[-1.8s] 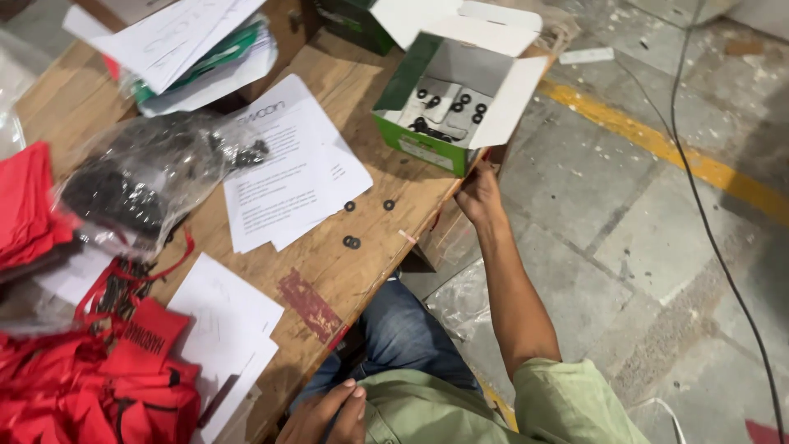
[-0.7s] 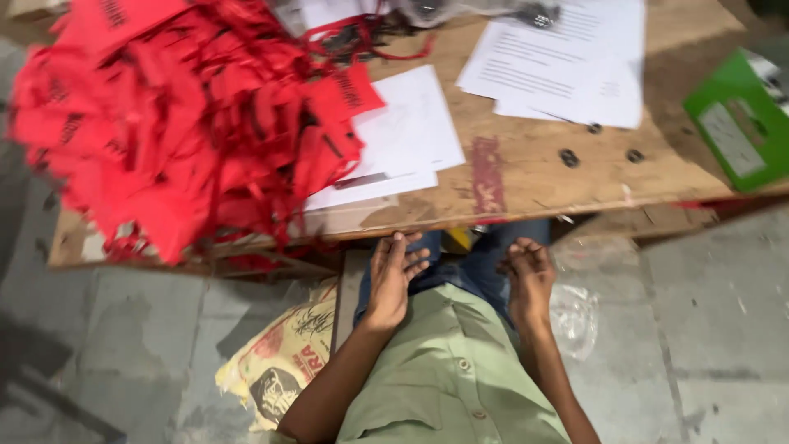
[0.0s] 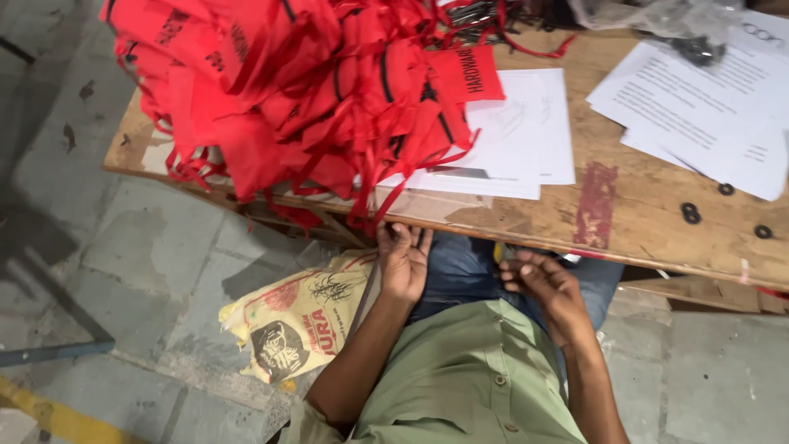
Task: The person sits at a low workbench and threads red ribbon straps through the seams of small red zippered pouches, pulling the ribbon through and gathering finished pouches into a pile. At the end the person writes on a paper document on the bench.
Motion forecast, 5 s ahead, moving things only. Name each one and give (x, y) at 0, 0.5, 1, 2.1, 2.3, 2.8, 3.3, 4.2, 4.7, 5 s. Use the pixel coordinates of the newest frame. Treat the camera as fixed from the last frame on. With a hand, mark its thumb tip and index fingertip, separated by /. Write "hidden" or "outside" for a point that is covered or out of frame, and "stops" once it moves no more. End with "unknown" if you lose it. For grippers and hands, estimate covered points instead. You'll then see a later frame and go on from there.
shallow wooden drawer: hidden hidden (524, 282) (498, 314) stops
ballpoint pen with blue cap: hidden hidden (603, 282) (679, 352) (685, 373) (706, 392) outside (736, 346) (727, 345) (724, 346)
left hand: (401, 230)/(394, 217) (376, 216)/(372, 211) (361, 269)/(364, 277) (666, 358)/(703, 341) (662, 370)/(685, 348) (680, 386)/(704, 374) (679, 413)/(669, 395) (638, 379)/(640, 367) stops
right hand: (533, 266)/(522, 253) (506, 273)/(499, 263) (552, 347)/(547, 332) (716, 387)/(707, 352) (702, 385)/(712, 369) (681, 395)/(671, 364) (698, 442)/outside (698, 326)/(696, 313) (694, 331)/(693, 320) (692, 333)/(690, 320)

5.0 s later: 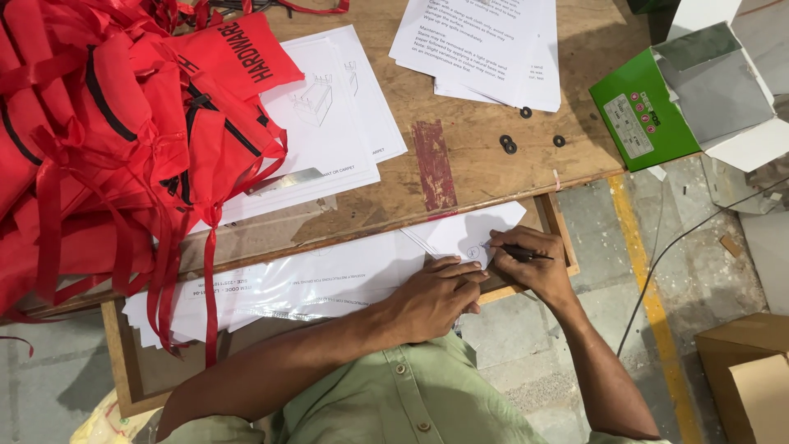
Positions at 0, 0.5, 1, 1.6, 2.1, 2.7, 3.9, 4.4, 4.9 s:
ballpoint pen with blue cap: (520, 252) (517, 252) (523, 243) (525, 243) (528, 245) (533, 247) (544, 272) (526, 282) (502, 261)
left hand: (471, 306)/(472, 295) (473, 305)/(471, 293) (466, 304)/(472, 294) (469, 304)/(473, 293) (468, 304)/(474, 291) (460, 302)/(474, 293) (461, 263)/(471, 249) (467, 257)/(462, 230) (391, 320)/(402, 262)
right hand: (498, 252)/(494, 241) (495, 252)/(491, 240) (501, 241)/(499, 230) (499, 242)/(498, 232) (502, 242)/(500, 232) (503, 242)/(501, 233) (490, 256)/(490, 252) (474, 253)/(470, 255) (462, 244)/(461, 238)

